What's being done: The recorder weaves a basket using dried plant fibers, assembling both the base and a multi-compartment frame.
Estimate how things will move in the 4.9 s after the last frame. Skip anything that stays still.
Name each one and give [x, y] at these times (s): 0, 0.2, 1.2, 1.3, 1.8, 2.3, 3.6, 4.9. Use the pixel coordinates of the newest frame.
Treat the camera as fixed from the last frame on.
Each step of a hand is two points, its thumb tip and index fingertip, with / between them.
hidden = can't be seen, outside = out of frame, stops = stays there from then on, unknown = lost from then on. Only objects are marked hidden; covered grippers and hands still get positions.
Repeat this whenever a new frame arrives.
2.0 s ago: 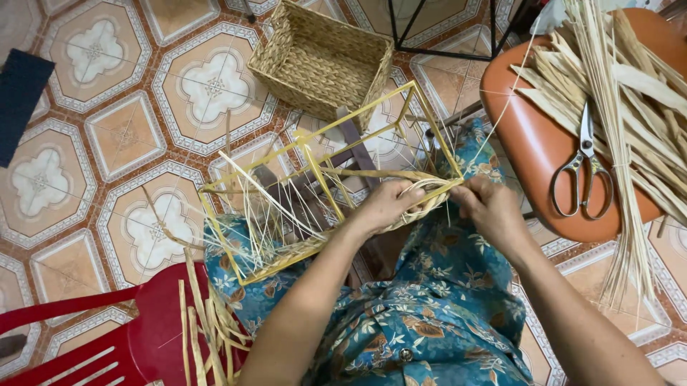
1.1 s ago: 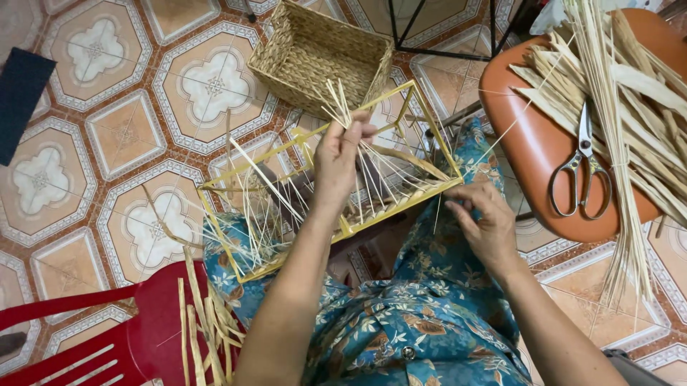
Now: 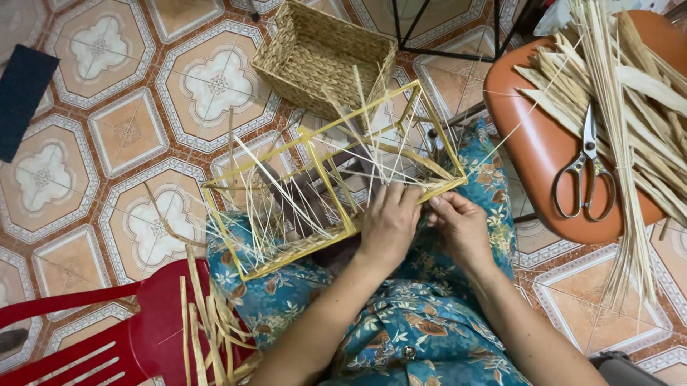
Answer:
left hand: [421, 205]/[419, 193] [419, 200]/[418, 189] [425, 200]/[416, 201] [426, 201]/[421, 200] [426, 199]/[421, 199] [417, 203]/[414, 184] [382, 213]/[379, 203] [279, 261]/[251, 248]
right hand: [435, 200]/[430, 199] [437, 200]/[429, 197] [452, 201]/[440, 196] [454, 200]/[438, 196] [460, 206]/[460, 201] [437, 192]/[443, 184] [429, 180]/[430, 181] [543, 186]/[529, 184]

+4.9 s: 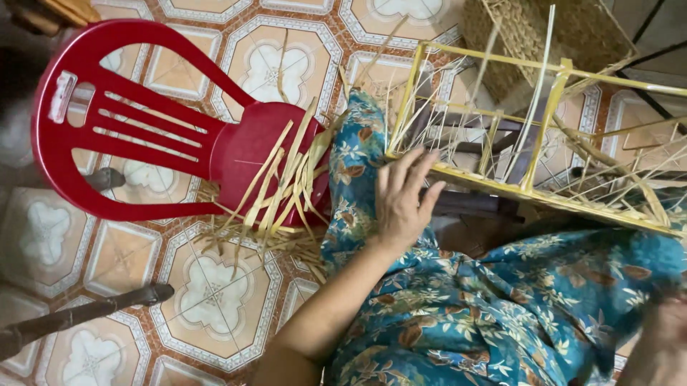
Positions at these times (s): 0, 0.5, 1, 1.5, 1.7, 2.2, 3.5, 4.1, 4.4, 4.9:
yellow wire basket frame with partial weaving: [547, 139] [553, 134] [573, 143] stops
bunch of thin dried fiber strips: [288, 177] [288, 177] [294, 166] [234, 136] [229, 129] [264, 140] [258, 177] stops
long thick dried plant stalk: hidden hidden hidden hidden hidden hidden [91, 103] [287, 161] [493, 229] [562, 287]
left hand: [438, 183]/[426, 152] [302, 177]/[303, 168] [325, 189]/[281, 167] [210, 128]/[209, 119] [180, 131]/[170, 112] [257, 160]/[254, 149] outside/[8, 16] [173, 99]/[201, 93] [441, 173]/[462, 169] [550, 272]/[567, 269]
right hand: outside [565, 232]/[582, 194] [552, 248]/[546, 233] [554, 257]/[545, 244] [554, 256]/[546, 244] [551, 254]/[543, 240] [502, 248]/[498, 211] [529, 270]/[501, 269] [628, 326]/[629, 318] [609, 273]/[601, 241]

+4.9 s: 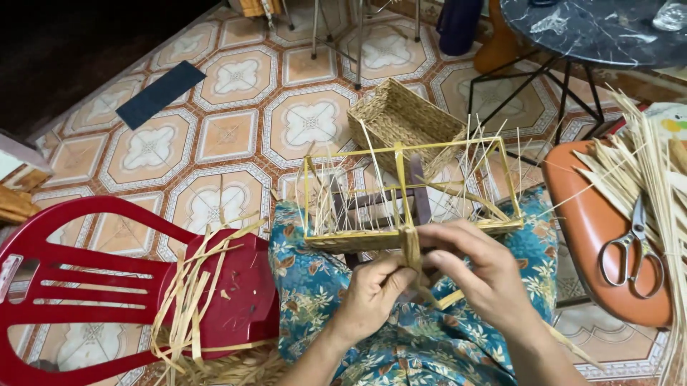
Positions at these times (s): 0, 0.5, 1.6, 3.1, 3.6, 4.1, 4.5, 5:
metal scissors: [634, 249] [607, 218] [577, 299] [621, 228] stops
long thick dried plant stalk: [421, 279] [365, 249] [368, 249] [399, 225] [411, 224] [410, 236] [413, 242] [406, 230]
left hand: [411, 271]/[423, 266] [288, 242]/[299, 230] [272, 249]/[283, 238] [393, 235]/[396, 232] [405, 237]/[405, 237] [406, 239]/[410, 234] [407, 246]/[410, 235] [406, 231]/[395, 222]
right hand: [436, 257]/[425, 239] [584, 234]/[591, 223] [586, 310]/[550, 312] unknown

